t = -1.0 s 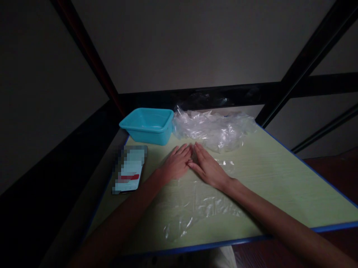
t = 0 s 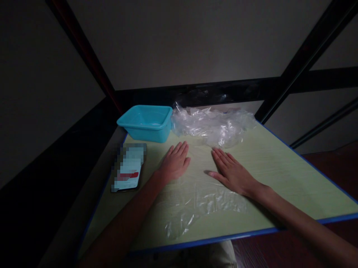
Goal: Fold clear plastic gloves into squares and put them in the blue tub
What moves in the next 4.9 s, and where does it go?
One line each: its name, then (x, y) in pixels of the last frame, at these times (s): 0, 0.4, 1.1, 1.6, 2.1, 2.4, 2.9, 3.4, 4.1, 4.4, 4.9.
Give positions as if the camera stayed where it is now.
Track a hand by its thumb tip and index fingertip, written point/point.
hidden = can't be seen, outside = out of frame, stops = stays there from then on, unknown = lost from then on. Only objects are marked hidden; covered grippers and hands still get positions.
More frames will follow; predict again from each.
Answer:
left hand: (188, 158)/(188, 146) (188, 154)/(185, 139) (196, 153)/(195, 150) (192, 163)/(197, 163) (186, 172)/(196, 164) (195, 183)/(201, 163) (205, 195)/(205, 166) (203, 196)/(204, 167) (203, 195)/(203, 167) (202, 193)/(202, 167) (202, 186)/(200, 163)
right hand: (208, 174)/(211, 153) (226, 166)/(223, 149) (221, 165)/(220, 155) (222, 170)/(217, 160) (224, 172)/(214, 167) (221, 180)/(208, 162) (218, 191)/(204, 165) (219, 195)/(205, 165) (235, 176)/(223, 165) (242, 168)/(229, 163) (239, 165)/(228, 164)

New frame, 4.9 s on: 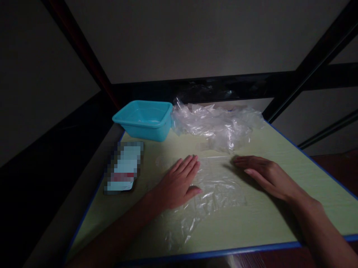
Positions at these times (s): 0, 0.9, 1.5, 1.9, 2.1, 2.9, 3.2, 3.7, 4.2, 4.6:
clear plastic glove: (197, 191) (190, 196) (191, 198) (193, 196) (194, 195) (192, 193) (193, 195) (196, 192) (198, 195) (199, 194)
left hand: (201, 191)/(201, 166) (174, 267)/(192, 231) (169, 249)/(183, 250) (184, 217)/(186, 228) (184, 203)/(185, 212) (175, 189)/(176, 189) (185, 198)/(188, 184) (207, 214)/(199, 181) (208, 218)/(199, 181) (201, 216)/(190, 180)
right hand: (243, 170)/(230, 167) (209, 229)/(198, 213) (211, 220)/(202, 208) (211, 214)/(203, 205) (211, 213)/(203, 205) (205, 244)/(191, 228) (210, 226)/(197, 214) (214, 203)/(204, 199) (232, 189)/(220, 186) (239, 187)/(226, 180)

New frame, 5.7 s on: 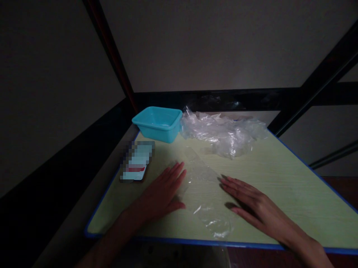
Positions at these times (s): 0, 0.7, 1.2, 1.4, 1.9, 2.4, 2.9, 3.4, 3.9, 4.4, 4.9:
clear plastic glove: (200, 195) (201, 206) (204, 206) (203, 206) (199, 209) (200, 210) (199, 205) (200, 203) (199, 203) (198, 202) (195, 179)
left hand: (184, 207)/(188, 174) (205, 252)/(212, 218) (193, 243)/(212, 225) (192, 245)/(210, 226) (175, 220)/(183, 202) (175, 216)/(182, 205) (174, 198)/(180, 204) (167, 218)/(180, 199) (175, 208)/(181, 205) (174, 202)/(181, 203) (175, 193)/(175, 194)
right hand: (232, 208)/(220, 187) (220, 246)/(212, 217) (232, 218)/(214, 201) (223, 212)/(207, 198) (221, 209)/(206, 200) (222, 211)/(207, 200) (219, 201)/(209, 201) (217, 197)/(211, 201) (222, 199)/(212, 200) (221, 199)/(211, 199) (214, 187)/(214, 192)

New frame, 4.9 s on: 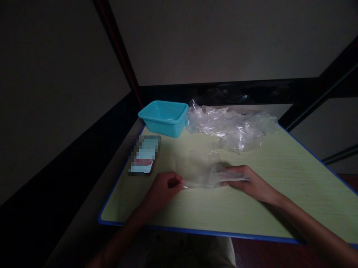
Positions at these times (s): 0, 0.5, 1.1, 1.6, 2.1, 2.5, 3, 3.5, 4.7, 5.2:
left hand: (182, 186)/(183, 187) (182, 186)/(180, 173) (178, 184)/(175, 168) (176, 181)/(171, 167) (174, 183)/(173, 170) (174, 188)/(178, 175) (174, 196)/(182, 187) (171, 196)/(177, 187) (182, 162)/(181, 161) (185, 155)/(184, 157)
right hand: (222, 181)/(222, 186) (218, 169)/(220, 168) (221, 184)/(220, 162) (222, 179)/(220, 164) (221, 180)/(219, 165) (221, 180)/(220, 165) (223, 185)/(219, 168) (224, 183)/(220, 170) (209, 159)/(213, 158) (211, 154)/(216, 156)

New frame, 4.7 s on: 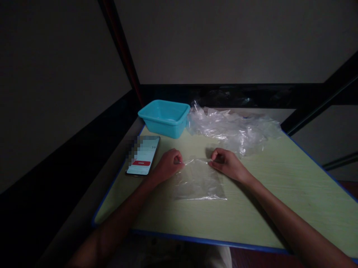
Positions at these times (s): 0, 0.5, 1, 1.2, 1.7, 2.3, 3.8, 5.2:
clear plastic glove: (199, 179) (199, 176) (199, 175) (199, 176) (199, 175) (202, 176) (205, 178) (206, 176)
left hand: (181, 165)/(180, 164) (185, 158)/(184, 159) (186, 157)/(184, 150) (186, 159)/(185, 150) (184, 162)/(186, 149) (195, 188)/(201, 170) (208, 213)/(210, 180) (202, 163)/(203, 166)
right hand: (210, 163)/(214, 162) (212, 158)/(217, 160) (214, 157)/(221, 155) (215, 158)/(219, 154) (214, 158)/(214, 152) (212, 189)/(206, 171) (217, 214)/(216, 184) (212, 162)/(212, 147)

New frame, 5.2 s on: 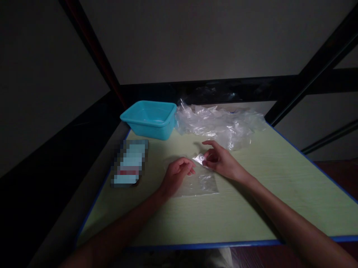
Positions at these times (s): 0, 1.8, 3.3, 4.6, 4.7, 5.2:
clear plastic glove: (197, 177) (193, 189) (195, 174) (193, 196) (197, 196) (207, 201)
left hand: (192, 164)/(194, 167) (189, 212)/(201, 214) (192, 181)/(206, 175) (156, 153)/(160, 150) (168, 158)/(175, 158) (200, 191)/(208, 182)
right hand: (203, 162)/(201, 146) (202, 178)/(201, 181) (205, 163)/(203, 153) (237, 215)/(232, 223) (247, 214)/(239, 224) (220, 202)/(205, 183)

